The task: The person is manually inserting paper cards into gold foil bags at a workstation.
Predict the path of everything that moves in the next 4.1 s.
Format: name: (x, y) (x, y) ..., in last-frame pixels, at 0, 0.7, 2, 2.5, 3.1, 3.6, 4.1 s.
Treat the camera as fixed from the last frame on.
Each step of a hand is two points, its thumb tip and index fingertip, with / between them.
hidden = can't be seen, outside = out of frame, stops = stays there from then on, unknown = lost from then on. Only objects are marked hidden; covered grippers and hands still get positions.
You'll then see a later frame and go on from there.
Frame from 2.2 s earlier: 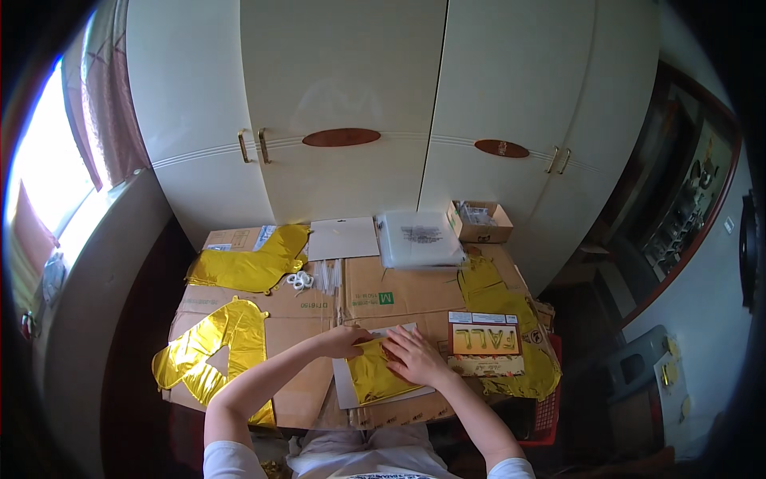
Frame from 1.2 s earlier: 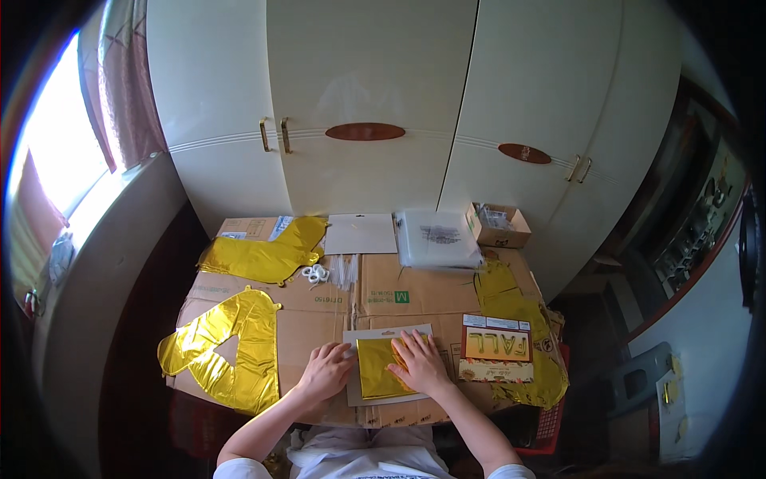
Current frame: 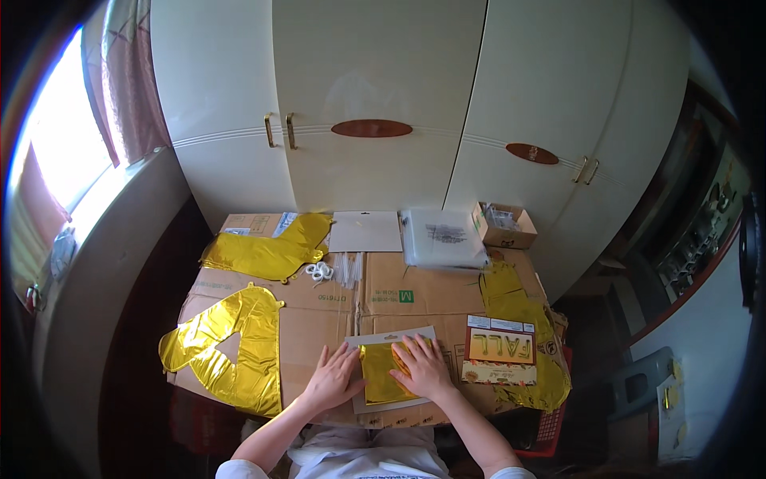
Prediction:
left hand: (367, 383)/(357, 351) (359, 383)/(357, 363) (360, 380)/(359, 363) (362, 383)/(361, 355) (366, 383)/(364, 361) (371, 390)/(365, 356) (388, 400)/(382, 353)

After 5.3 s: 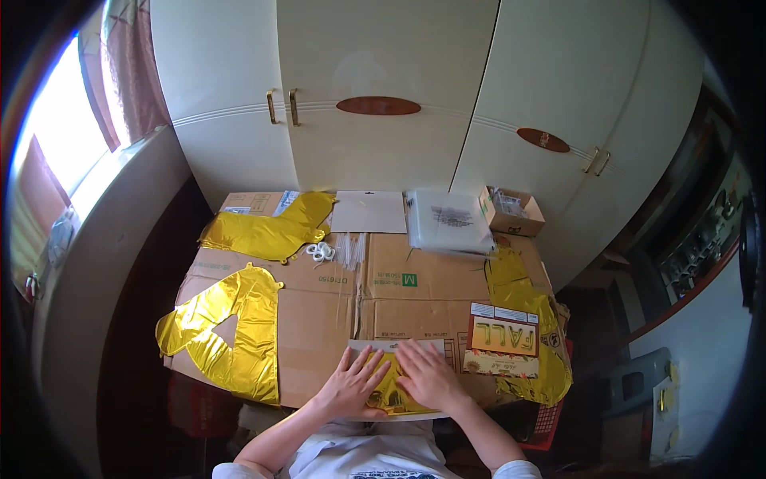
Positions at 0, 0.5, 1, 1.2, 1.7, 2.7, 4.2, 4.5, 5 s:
left hand: (387, 413)/(386, 361) (348, 379)/(353, 359) (351, 383)/(360, 368) (354, 385)/(360, 370) (354, 387)/(361, 372) (363, 356)/(364, 350) (364, 368)/(362, 369) (362, 364)/(364, 367) (364, 370)/(364, 374)
right hand: (399, 381)/(401, 349) (386, 381)/(384, 354) (386, 380)/(377, 359) stops

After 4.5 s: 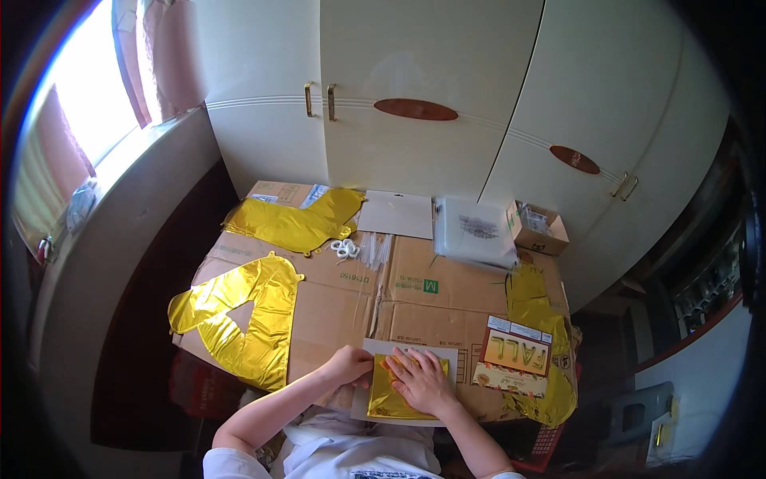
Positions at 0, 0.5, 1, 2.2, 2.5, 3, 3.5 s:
folded gold foil balloon: (408, 387) (409, 388) (407, 388) (407, 387) (408, 390) (417, 390) (422, 313)
white paper backing card: (405, 384) (405, 384) (405, 384) (406, 384) (405, 386) (407, 377) (406, 343)
left hand: (373, 364)/(374, 367) (374, 370)/(373, 374) (366, 365)/(366, 372) (361, 400)/(362, 382) (362, 426)/(377, 419) (376, 413)/(373, 390) (380, 372)/(376, 361)
right hand: (392, 383)/(386, 358) (391, 384)/(382, 361) (388, 384)/(382, 361) (393, 380)/(393, 352) (407, 371)/(400, 345) (413, 364)/(412, 356) (443, 326)/(440, 318)

